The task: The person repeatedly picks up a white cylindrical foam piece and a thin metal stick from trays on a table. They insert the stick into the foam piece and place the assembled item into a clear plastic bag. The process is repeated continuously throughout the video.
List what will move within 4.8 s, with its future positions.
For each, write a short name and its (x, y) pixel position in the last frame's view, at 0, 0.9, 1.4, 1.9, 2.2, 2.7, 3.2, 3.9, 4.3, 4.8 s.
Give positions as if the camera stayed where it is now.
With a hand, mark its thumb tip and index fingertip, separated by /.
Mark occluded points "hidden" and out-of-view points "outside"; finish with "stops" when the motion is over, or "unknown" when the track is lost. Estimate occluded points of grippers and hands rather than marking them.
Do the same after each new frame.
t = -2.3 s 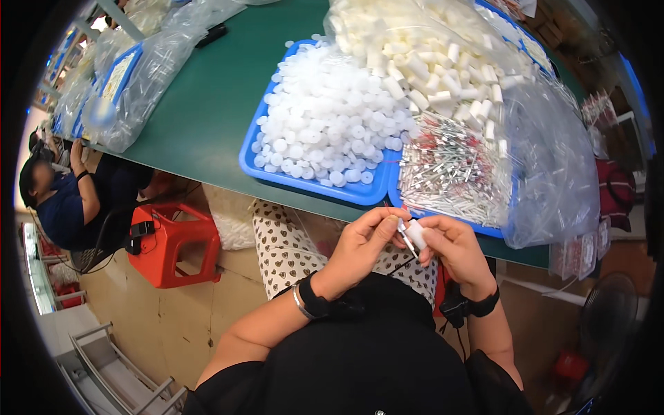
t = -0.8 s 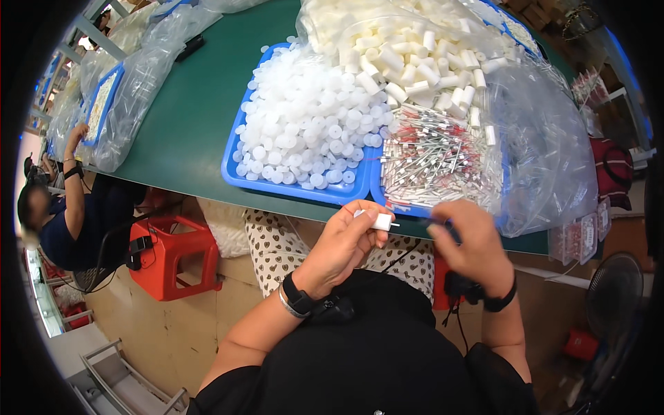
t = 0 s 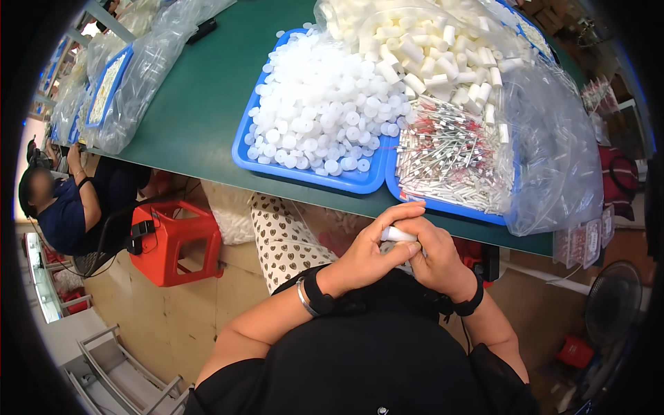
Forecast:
white foam cylinder: (400, 236) (386, 218) (380, 220) (369, 235) (363, 238) (360, 231) hidden hidden hidden hidden
thin metal stick with disc cap: (387, 233) (374, 214) (368, 215) (361, 227) (357, 227) (353, 227) hidden hidden hidden hidden
translucent plastic disc: hidden hidden hidden hidden hidden hidden hidden (377, 173) (372, 183) (374, 187)
thin metal stick with red wires: hidden hidden hidden hidden hidden hidden hidden (414, 186) (402, 193) (406, 197)
left hand: (412, 246)/(419, 207) (366, 196)/(399, 191) (355, 201)/(392, 193) (344, 206)/(379, 203) (354, 221)/(380, 223) (338, 218)/(352, 222) (365, 184)/(367, 177) (371, 172)/(377, 162) (358, 175)/(379, 172) (363, 180)/(380, 174)
right hand: (402, 242)/(400, 227) (380, 225)/(387, 209) (374, 227)/(378, 212) (378, 223)/(361, 244) (356, 245)/(363, 236) (358, 241)/(363, 220) (412, 157)/(414, 149) (418, 193)/(424, 184) (412, 201)/(416, 196) (417, 203)/(419, 196)

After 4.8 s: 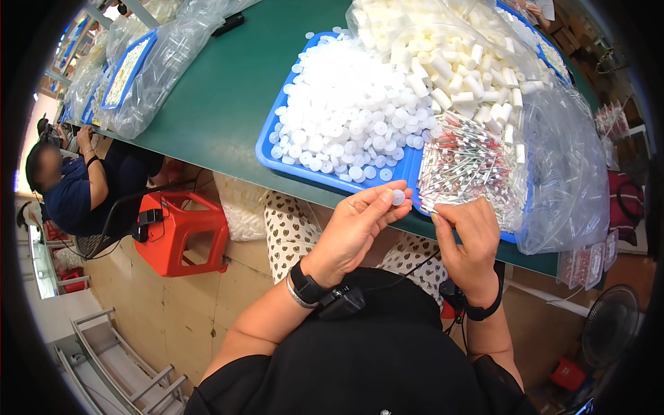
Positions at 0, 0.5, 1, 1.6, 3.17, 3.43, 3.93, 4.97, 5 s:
translucent plastic disc: (397, 197) (397, 196) (400, 198) (412, 205) (405, 199) (401, 196) (399, 198) (419, 211) (417, 211)
thin metal stick with red wires: (428, 210) (426, 208) (424, 210) (421, 210) (424, 213) (422, 209) (420, 211) (430, 229) (429, 227)
left hand: (388, 189)/(403, 185) (385, 190)/(401, 182) (391, 194)/(404, 185) (402, 201)/(416, 197) (397, 195)/(410, 192) (394, 192)/(407, 187) (392, 193)/(404, 189) (410, 204)/(426, 203) (409, 203)/(425, 203)
right hand: (438, 216)/(441, 210) (436, 217)/(440, 213) (436, 220)/(439, 213) (427, 220)/(430, 212) (493, 210)/(496, 205) (447, 227)/(448, 218) (442, 223)/(445, 218) (515, 152)/(520, 147) (519, 152)/(523, 147)

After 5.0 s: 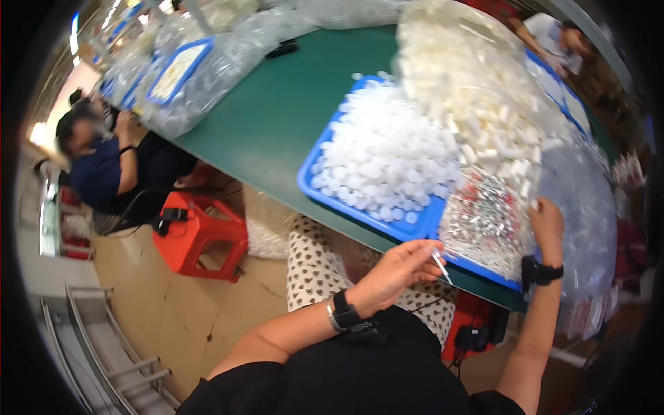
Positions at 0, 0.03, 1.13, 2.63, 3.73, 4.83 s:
translucent plastic disc: (435, 253) (434, 253) (435, 269) hidden hidden hidden
thin metal stick with red wires: (443, 270) (443, 268) (445, 298) hidden hidden hidden
white foam cylinder: (533, 204) (534, 203) (438, 285) (428, 255) (436, 272) (426, 271)
left hand: (428, 246)/(442, 246) (428, 245)/(442, 246) (430, 263)/(441, 265) (441, 254)/(440, 252) (431, 253)/(454, 249) (423, 251)/(448, 249)
right hand: (529, 204)/(534, 200) (532, 204)/(537, 199) (443, 279)/(439, 276) (444, 276)/(451, 258) (428, 275)/(432, 262) (422, 276)/(430, 262)

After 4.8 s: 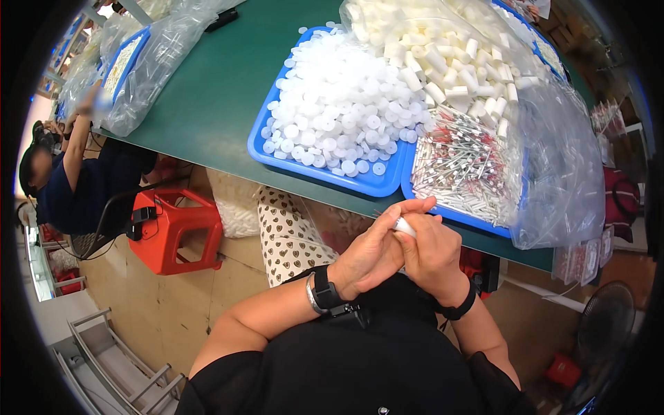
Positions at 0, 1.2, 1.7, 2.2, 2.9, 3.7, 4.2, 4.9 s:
white foam cylinder: (405, 227) (382, 234) hidden hidden hidden hidden hidden hidden
translucent plastic disc: hidden hidden hidden hidden hidden (411, 202) (415, 205) (396, 195)
thin metal stick with red wires: hidden hidden hidden hidden (503, 188) (455, 206) (424, 210) (411, 213)
left hand: (398, 205)/(425, 199) (373, 218)/(402, 221) (352, 218)/(364, 224) (379, 174)/(383, 165) (383, 172)/(385, 165) (401, 191)/(415, 190) (405, 201)/(418, 198) (384, 191)/(400, 188)
right hand: (400, 233)/(407, 216) (378, 239)/(378, 235) (422, 226)/(424, 217) (478, 184)/(475, 175) (496, 190)/(495, 181) (447, 208)/(448, 197) (429, 218)/(431, 211) (468, 209)/(471, 202)

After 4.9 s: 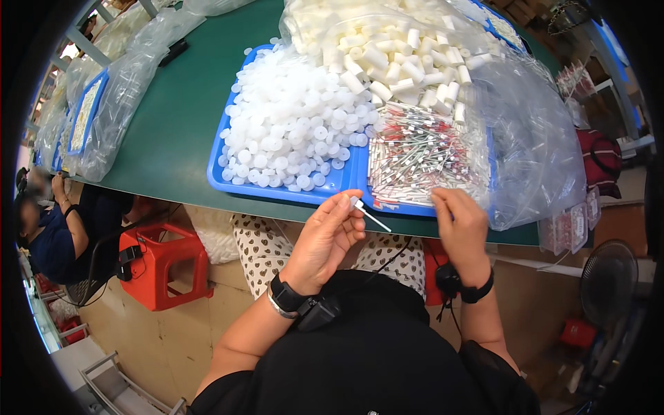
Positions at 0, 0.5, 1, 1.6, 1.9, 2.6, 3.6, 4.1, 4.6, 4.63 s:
translucent plastic disc: (355, 201) (365, 204) (367, 198) (360, 197) (357, 195) (382, 207) (360, 190) (362, 191) (364, 198) (364, 198)
thin metal stick with red wires: (373, 217) (385, 219) (391, 208) (382, 205) (380, 202) (390, 210) (377, 206) (379, 205) (380, 213) (380, 213)
left hand: (342, 199)/(359, 194) (354, 201)/(370, 195) (357, 197)/(369, 186) (354, 198)/(363, 186) (349, 197)/(360, 184) (378, 212)/(386, 191) (349, 185)/(366, 183) (352, 184)/(369, 183) (354, 192)/(371, 190) (354, 192)/(372, 191)
right hand: (433, 202)/(435, 194) (450, 198)/(448, 196) (414, 221)/(415, 211) (410, 219)/(412, 211) (410, 216)/(413, 208) (399, 210)/(392, 210) (401, 27)/(408, 17) (430, 58)/(429, 45) (441, 85)/(442, 81) (442, 85)/(443, 81)

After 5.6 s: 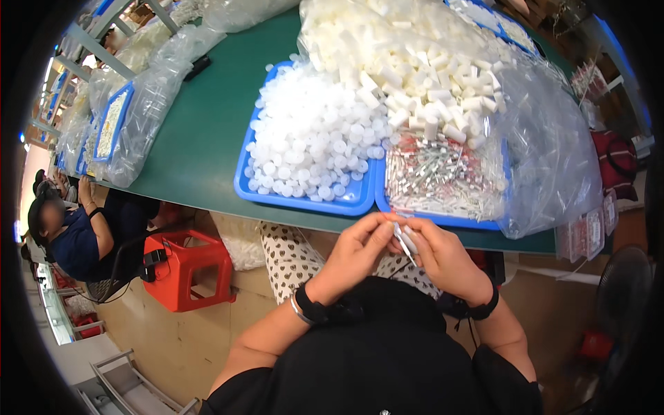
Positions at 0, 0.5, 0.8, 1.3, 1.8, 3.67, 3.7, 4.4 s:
thin metal stick with red wires: (406, 247) (419, 259) (417, 257) (414, 252) (412, 232) hidden hidden hidden
white foam cylinder: (410, 241) (405, 249) (405, 246) (396, 240) (393, 227) (390, 235) (389, 235) (382, 237)
clear plastic tube: hidden hidden hidden hidden (423, 235) (398, 239) (398, 239) (390, 242)
left hand: (389, 226)/(403, 223) (393, 230)/(405, 227) (404, 244)/(409, 222) (393, 227)/(402, 232) (389, 216)/(396, 217) (373, 220)/(398, 207) (371, 218)/(397, 205) (355, 215)/(395, 207)
right hand: (413, 240)/(404, 227) (411, 244)/(411, 236) (418, 244)/(419, 237) (509, 173)/(513, 168) (424, 244)/(427, 225) (384, 245)/(387, 231) (383, 244)/(386, 229) (377, 243)/(382, 228)

